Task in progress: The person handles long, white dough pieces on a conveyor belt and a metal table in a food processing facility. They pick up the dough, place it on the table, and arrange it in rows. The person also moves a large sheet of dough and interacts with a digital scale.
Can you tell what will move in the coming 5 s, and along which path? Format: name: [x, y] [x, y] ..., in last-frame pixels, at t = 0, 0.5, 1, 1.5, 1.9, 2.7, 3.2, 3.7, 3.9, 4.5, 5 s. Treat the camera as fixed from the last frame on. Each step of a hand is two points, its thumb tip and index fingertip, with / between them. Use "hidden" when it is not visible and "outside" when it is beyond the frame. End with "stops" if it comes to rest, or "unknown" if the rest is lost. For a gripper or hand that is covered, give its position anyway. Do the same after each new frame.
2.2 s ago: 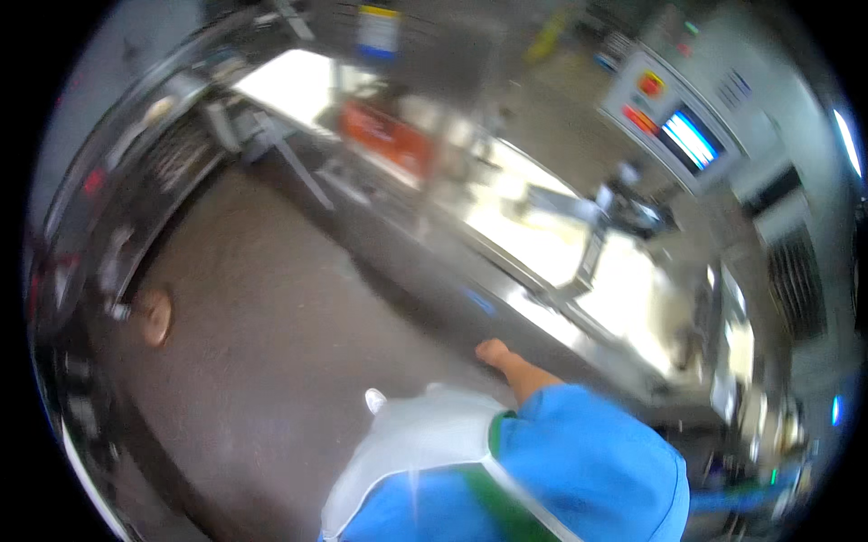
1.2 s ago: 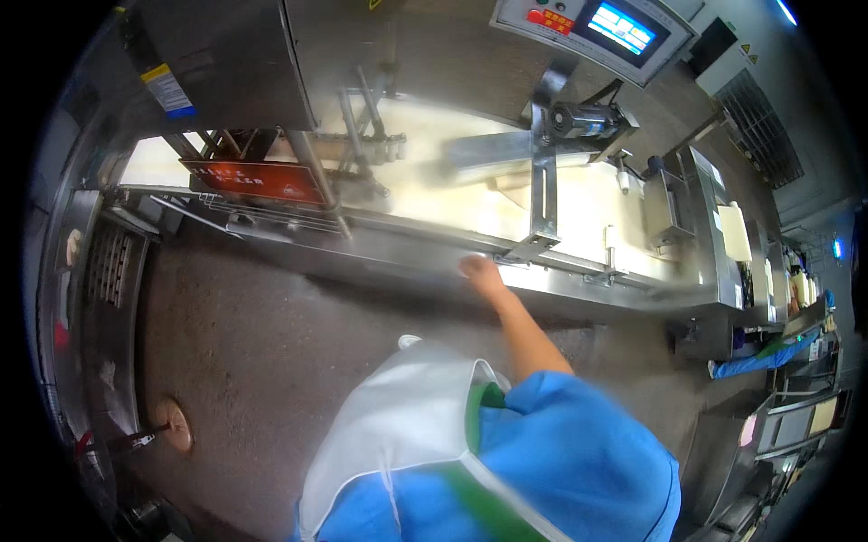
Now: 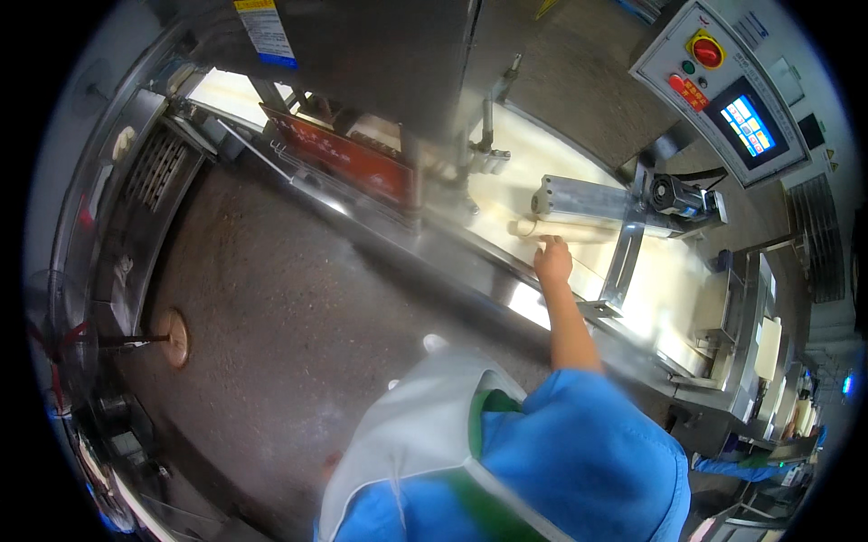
left hand: [341, 453]/[338, 450] [343, 454]/[340, 451] [345, 449]/[342, 447] [345, 445]/[342, 444] [349, 443]/[347, 442] [365, 432]/[363, 431] [368, 445]/[368, 446] [307, 437]/[308, 437] [305, 442]/[305, 444] [244, 359]/[246, 363] [242, 312]/[240, 312]
right hand: [539, 251]/[540, 237] [523, 246]/[526, 227] [518, 247]/[516, 230] [532, 245]/[530, 229] [540, 246]/[536, 230] [535, 226]/[536, 222] [516, 233]/[516, 227] [459, 314]/[460, 312] [454, 339]/[455, 337] [420, 323]/[421, 322] [429, 281]/[423, 280]

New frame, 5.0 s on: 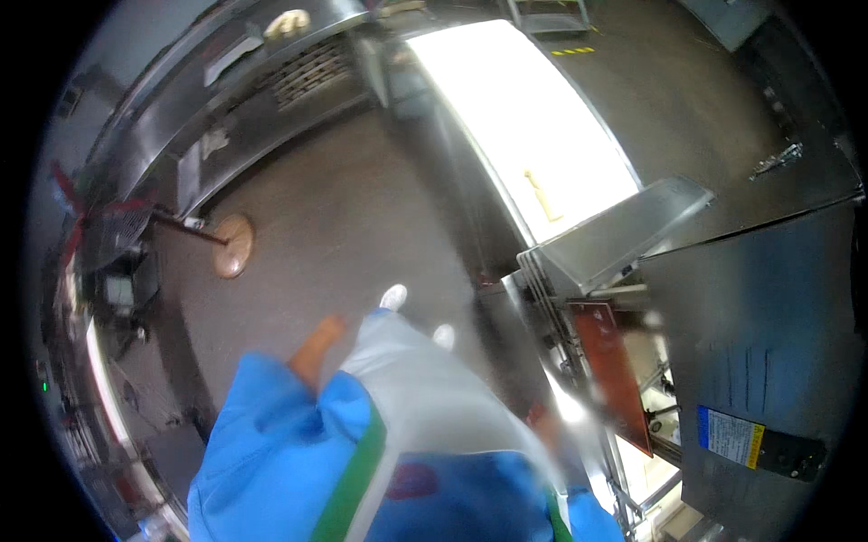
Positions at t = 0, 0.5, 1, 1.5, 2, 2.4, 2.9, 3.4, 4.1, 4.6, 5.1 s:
short dough piece: [542, 196] [542, 196] [503, 129] [483, 147] [503, 168] [464, 167] [520, 429] outside outside hidden hidden
long dough log: hidden [547, 207] [547, 207] [547, 207] [529, 188] [511, 162] [544, 392] [542, 529] outside outside hidden
left hand: [346, 330]/[341, 324] [430, 185]/[433, 175] [480, 117]/[487, 112] [494, 130]/[501, 130] [498, 130]/[511, 130] [443, 158]/[447, 148] [478, 371]/[479, 359] outside outside outside outside
right hand: [543, 406]/[539, 402] [489, 419]/[488, 416] [411, 412]/[413, 411] [400, 403]/[403, 401] [371, 420]/[375, 420] [363, 427]/[364, 427] [381, 488]/[380, 485] [359, 532]/[358, 528] outside outside [458, 541]/[456, 535]

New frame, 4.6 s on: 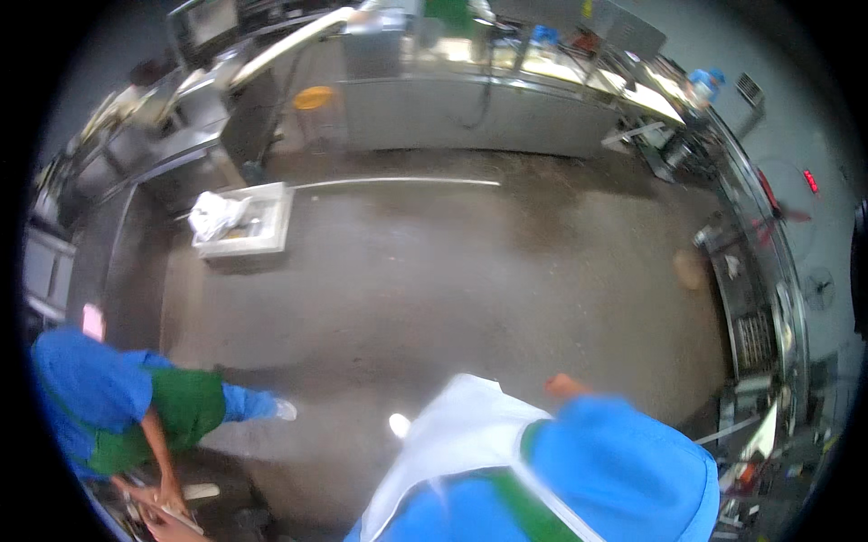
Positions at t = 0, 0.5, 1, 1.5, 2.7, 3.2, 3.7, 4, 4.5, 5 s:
left hand: [162, 492]/[155, 490] [479, 308]/[479, 295] [519, 268]/[513, 267] [607, 204]/[603, 205] [666, 157]/[664, 158] [652, 146]/[650, 147] [684, 140]/[683, 141] [699, 147]/[698, 148] [719, 161]/[717, 162] [759, 201]/[759, 203]
right hand: [545, 384]/[547, 385] [565, 398]/[564, 397] [605, 382]/[601, 384] [660, 330]/[653, 333] [687, 189]/[686, 191] [702, 170]/[701, 169] [732, 180]/[731, 181] [741, 184]/[741, 185] [754, 199]/[754, 201] [757, 207]/[757, 208]

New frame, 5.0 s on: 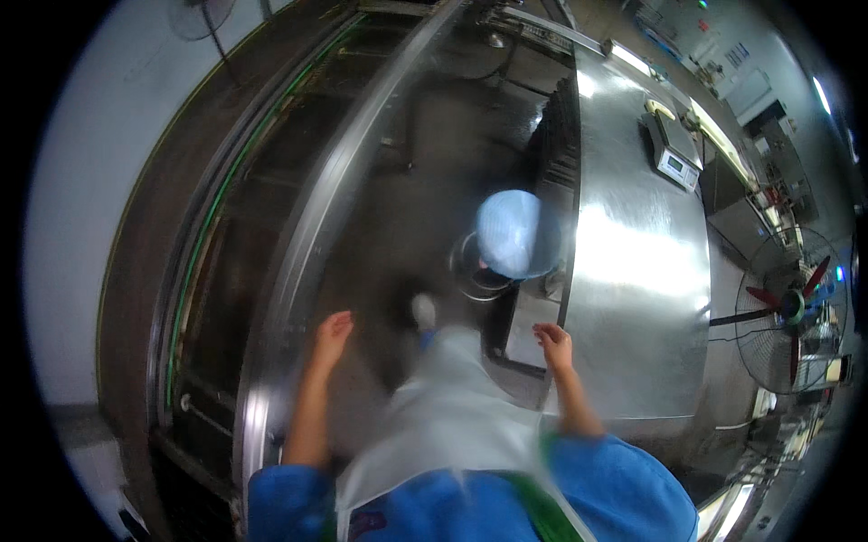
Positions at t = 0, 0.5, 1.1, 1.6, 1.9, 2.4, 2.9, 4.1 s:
left hand: [349, 325]/[349, 314] [376, 190]/[380, 182] [457, 54]/[460, 51] [494, 48]/[497, 48] [505, 32]/[506, 32] [516, 25]/[518, 25] [518, 7]/[519, 11] outside
right hand: [542, 332]/[536, 327] [533, 200]/[531, 196] [559, 136]/[560, 134] [572, 78]/[571, 78] [588, 76]/[594, 78] [588, 83]/[596, 84] [589, 72]/[597, 72] [567, 39]/[571, 37]

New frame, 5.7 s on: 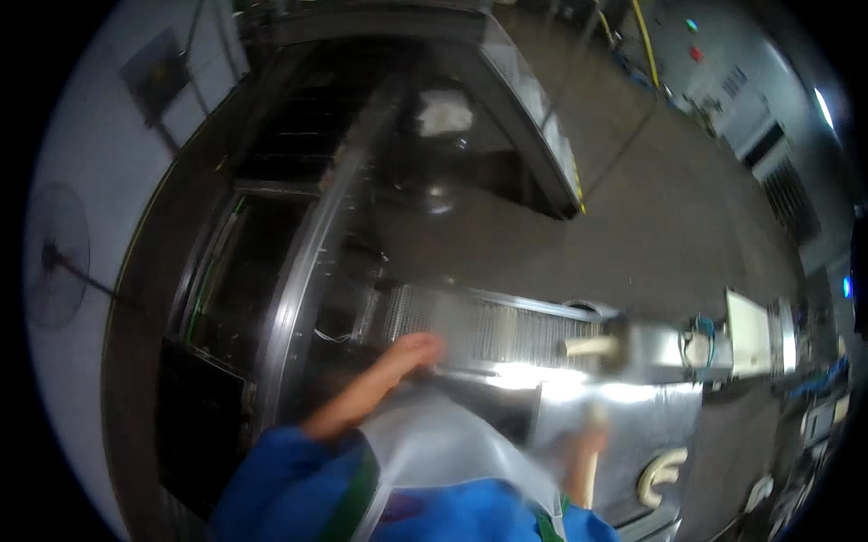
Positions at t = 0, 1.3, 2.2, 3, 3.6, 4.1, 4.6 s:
long dough log: [591, 458] [589, 455] [608, 437] [593, 444] [598, 445] [603, 459] [606, 446]
long dough log: [587, 347] [561, 405] [562, 442] [562, 442] [562, 442] [570, 477] [587, 446]
long dough log: hidden hidden [593, 347] [593, 347] [593, 347] [537, 333] [513, 324]
left hand: [436, 345]/[442, 344] [452, 350]/[457, 351] [461, 354]/[467, 354] [444, 368]/[449, 368] [444, 369]/[449, 371] [461, 340]/[465, 327] [443, 318]/[457, 295]
right hand: [596, 425]/[604, 419] [563, 459]/[567, 455] [586, 420]/[611, 414] [575, 406]/[581, 395] [571, 436]/[597, 419] [578, 431]/[606, 426] [580, 469]/[607, 475]

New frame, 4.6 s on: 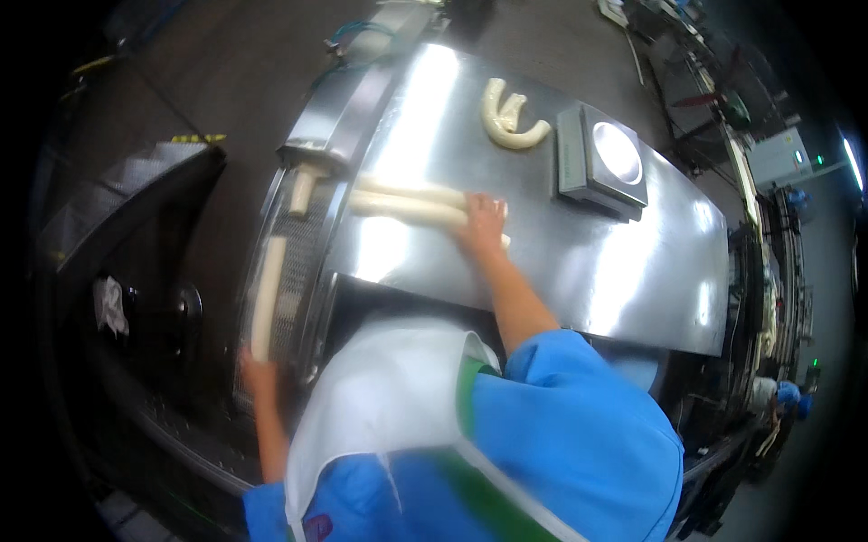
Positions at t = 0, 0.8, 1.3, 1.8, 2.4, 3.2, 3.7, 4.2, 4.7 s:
long dough log: [267, 295] [426, 221] stops
long dough log: [301, 192] [301, 192] [301, 192] [301, 192] [260, 294] [370, 287] [427, 260] [423, 246] [421, 224]
digital scale: [604, 160] [608, 167] [603, 159] [612, 164] [598, 170] [574, 147] [585, 165] [604, 197] [626, 213]
left hand: [266, 363]/[244, 347] [398, 256]/[397, 257] [573, 192]/[554, 166] [535, 130]/[528, 118] [252, 369]/[236, 347] [389, 304]/[367, 287] [421, 262]/[386, 270] [423, 242]/[383, 246] [350, 260]/[327, 239]
right hand: [450, 227]/[471, 192] [638, 195]/[654, 201] [638, 196]/[633, 207] [594, 207]/[587, 209] [627, 215]/[652, 188] [563, 140]/[584, 124] [590, 110]/[603, 114] [636, 151]/[645, 172] [668, 230]/[673, 245]

